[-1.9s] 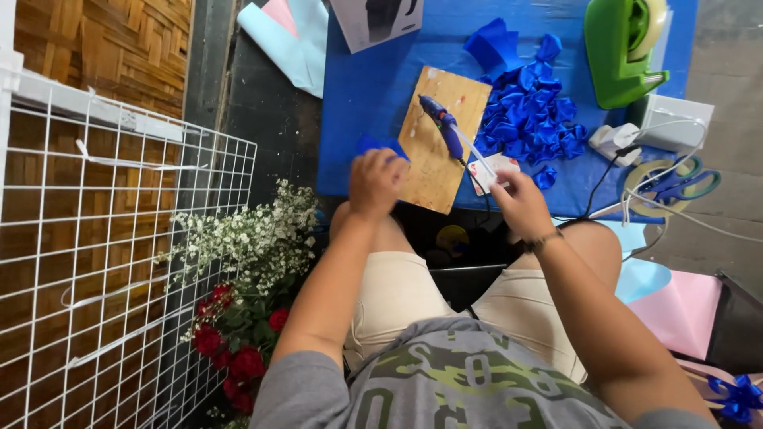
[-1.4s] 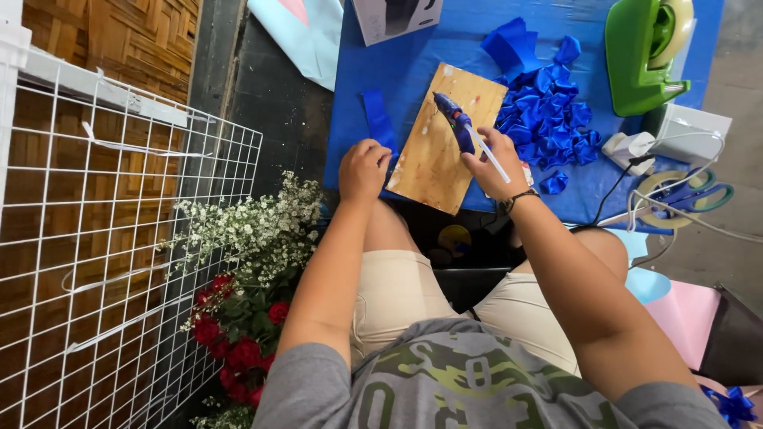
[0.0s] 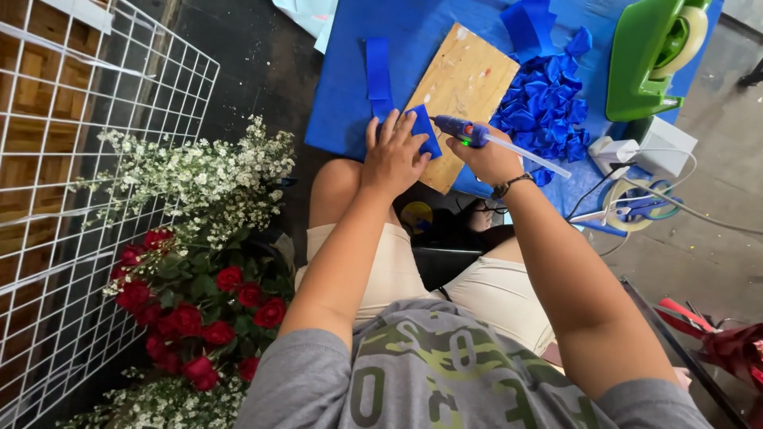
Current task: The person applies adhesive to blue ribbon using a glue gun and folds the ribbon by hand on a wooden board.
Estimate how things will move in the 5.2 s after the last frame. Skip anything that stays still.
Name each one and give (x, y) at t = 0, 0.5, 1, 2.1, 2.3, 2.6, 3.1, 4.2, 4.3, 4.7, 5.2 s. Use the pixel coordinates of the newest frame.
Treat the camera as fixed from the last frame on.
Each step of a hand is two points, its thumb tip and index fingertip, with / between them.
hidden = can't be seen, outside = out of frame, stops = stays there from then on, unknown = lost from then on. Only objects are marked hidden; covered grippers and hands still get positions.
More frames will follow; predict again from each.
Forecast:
blue glue gun: (461, 130) (460, 130) (461, 128) (468, 146) (472, 150) (479, 153) (484, 98) (507, 111) stops
blue ribbon strip: (424, 131) (426, 132) (427, 132) (427, 133) (428, 133) (429, 133) (431, 138) (439, 182) (436, 179) (439, 154) (436, 159)
left hand: (428, 153)/(426, 136) (428, 154)/(426, 134) (430, 155)/(427, 134) (430, 156)/(428, 135) (430, 155)/(428, 135) (430, 155)/(428, 135) (417, 136)/(420, 120) (456, 167)/(471, 155) (452, 163)/(465, 151) (431, 148)/(438, 147) (425, 154)/(437, 152)
right hand: (448, 144)/(465, 143) (445, 143)/(464, 142) (446, 142)/(465, 144) (452, 157)/(471, 157) (455, 163)/(475, 163) (465, 168)/(481, 163) (463, 121)/(480, 118) (465, 174)/(460, 166) (461, 169)/(456, 166) (462, 153)/(459, 144) (460, 163)/(460, 165)

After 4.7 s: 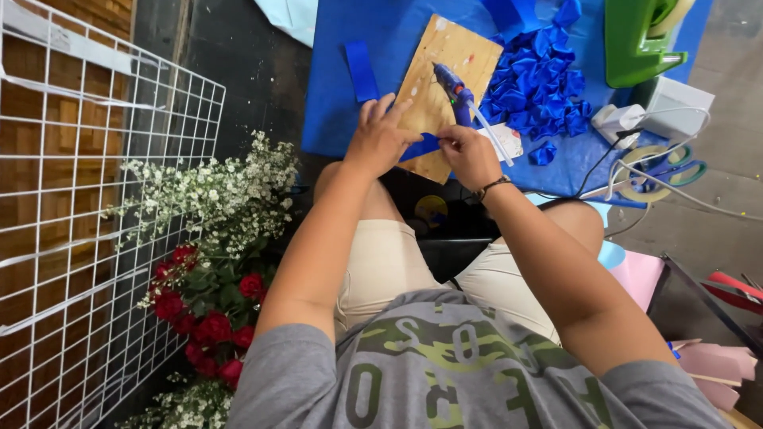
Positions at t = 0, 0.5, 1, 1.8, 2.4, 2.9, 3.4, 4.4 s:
blue ribbon strip: (420, 147) (417, 151) (416, 152) (423, 152) (432, 149) (440, 147) (445, 150) (445, 138)
left hand: (410, 141)/(417, 139) (407, 148)/(418, 145) (407, 150)/(418, 145) (408, 150)/(425, 143) (428, 134)/(425, 133) (431, 148)/(419, 114) (439, 163)/(426, 117) (460, 159)/(416, 105)
right hand: (442, 143)/(438, 134) (440, 152)/(441, 154) (437, 156)/(436, 155) (446, 166)/(438, 152) (463, 177)/(455, 143) (455, 185)/(459, 165) (468, 174)/(474, 167) (472, 154)/(473, 148)

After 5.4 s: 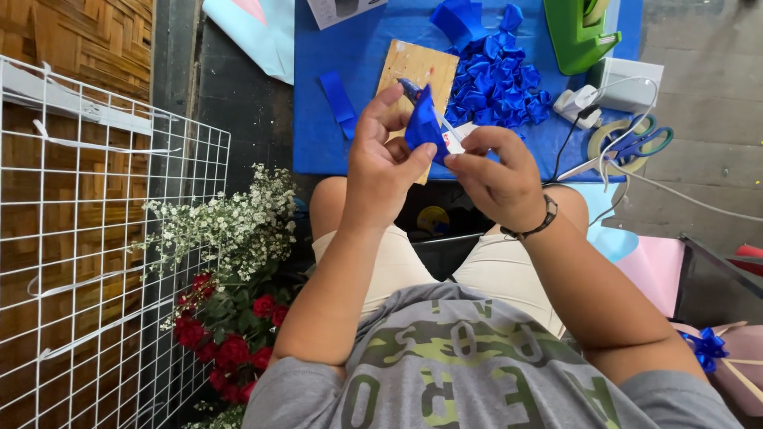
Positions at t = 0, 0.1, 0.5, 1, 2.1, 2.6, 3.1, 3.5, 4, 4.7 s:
blue ribbon strip: (426, 127) (428, 124) (437, 120) (443, 133) (441, 139) (436, 137) (434, 140) (441, 146) (449, 132) (453, 132)
left hand: (433, 147)/(394, 88) (432, 146)/(395, 89) (434, 145)/(397, 85) (443, 150)/(422, 81) (452, 164)/(431, 102) (447, 158)/(431, 104) (438, 157)/(427, 99) (440, 169)/(437, 104) (456, 159)/(420, 99) (450, 155)/(428, 110)
right hand: (456, 161)/(446, 157) (454, 158)/(450, 153) (457, 145)/(461, 135) (454, 145)/(463, 138) (463, 124)/(471, 109) (465, 136)/(452, 133) (496, 139)/(464, 119) (459, 147)/(458, 151) (468, 129)/(458, 140) (462, 138)/(456, 154)

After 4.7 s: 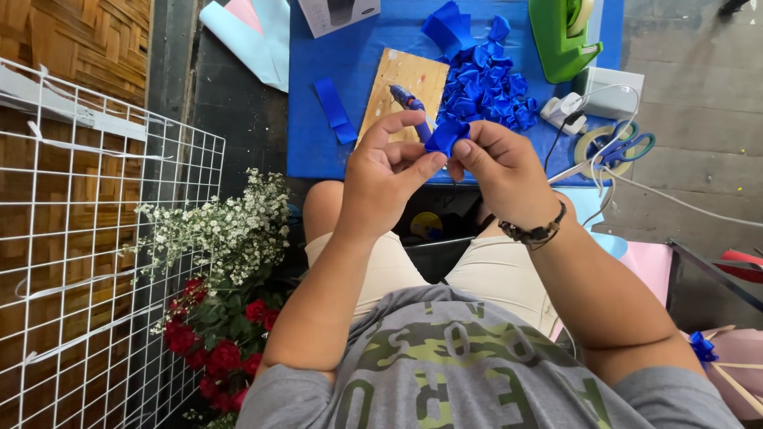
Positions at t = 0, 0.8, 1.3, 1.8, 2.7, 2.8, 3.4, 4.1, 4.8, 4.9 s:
blue glue gun: (411, 105) (411, 105) (411, 105) (411, 105) (411, 105) (411, 105) (411, 105) (411, 105) (427, 83) (428, 82)
blue ribbon strip: (447, 137) (444, 130) (443, 128) (444, 135) (446, 142) (445, 143) (469, 224) hidden hidden hidden
blue ribbon strip: (345, 133) (345, 133) (345, 133) (345, 133) (345, 133) (345, 133) (345, 133) (359, 125) (359, 118) (358, 117)
left hand: (445, 158)/(423, 116) (437, 148)/(413, 104) (434, 145)/(408, 107) (437, 150)/(409, 109) (436, 156)/(410, 114) (433, 157)/(409, 115) (438, 286)/(439, 281) (348, 140)/(347, 120) (349, 123)/(347, 119) (347, 114)/(344, 113)
right hand: (456, 142)/(450, 158) (451, 141)/(444, 150) (452, 137)/(444, 147) (454, 142)/(451, 149) (457, 150)/(453, 147) (507, 137)/(462, 118) (471, 215)/(468, 210) (447, 157)/(454, 145) (421, 119)/(429, 113) (425, 118)/(434, 106)

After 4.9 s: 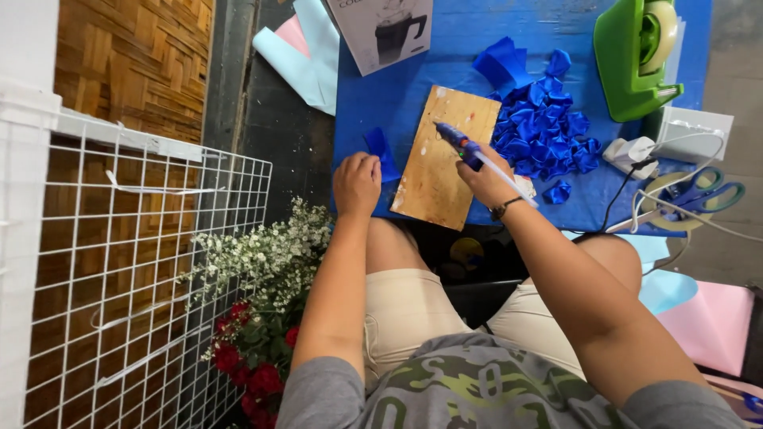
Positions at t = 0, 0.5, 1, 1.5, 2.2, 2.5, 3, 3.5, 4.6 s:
blue glue gun: (460, 144) (480, 161) (435, 180) (432, 176) (438, 180) (442, 184) (449, 194) (457, 203) (485, 149)
blue ribbon strip: (387, 168) (427, 177) (425, 177) (426, 178) (427, 179) (427, 179) (426, 180) (428, 179) (420, 189)
left hand: (377, 162)/(375, 160) (435, 196)/(432, 181) (432, 198)/(427, 178) (434, 198)/(427, 178) (434, 197)/(428, 179) (434, 198)/(429, 178) (433, 197)/(429, 179) (434, 198)/(430, 179) (378, 251)/(385, 246)
right hand: (458, 168)/(468, 155) (483, 177)/(490, 179) (447, 189)/(465, 179) (447, 189)/(466, 179) (451, 190)/(470, 179) (453, 196)/(473, 186) (456, 200)/(471, 191) (468, 211)/(475, 201) (490, 153)/(493, 167)

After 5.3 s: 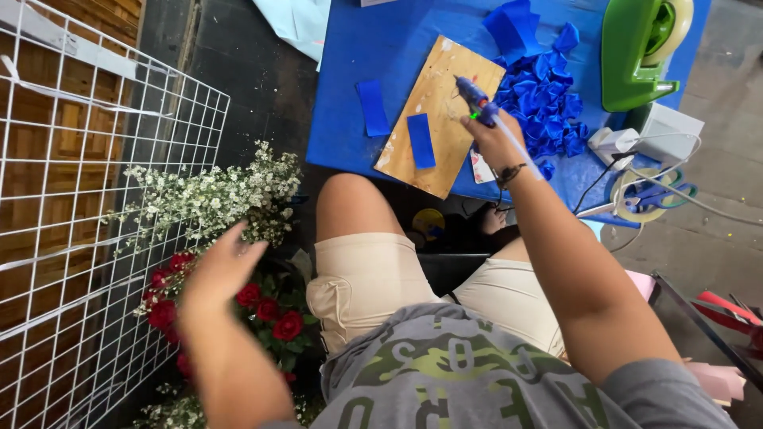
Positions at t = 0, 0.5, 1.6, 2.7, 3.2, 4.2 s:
blue ribbon strip: (421, 141) (421, 137) (434, 167) (425, 160) (423, 162) (434, 159)
left hand: (268, 244)/(244, 224) (419, 174)/(419, 158) (363, 165)/(373, 147) (415, 152)/(422, 150) (420, 152)/(424, 153) (417, 154)/(428, 147)
right hand: (459, 121)/(471, 125) (469, 143)/(492, 117) (463, 157)/(457, 152) (445, 161)/(439, 154) (442, 167)/(439, 166) (444, 173)/(438, 165)

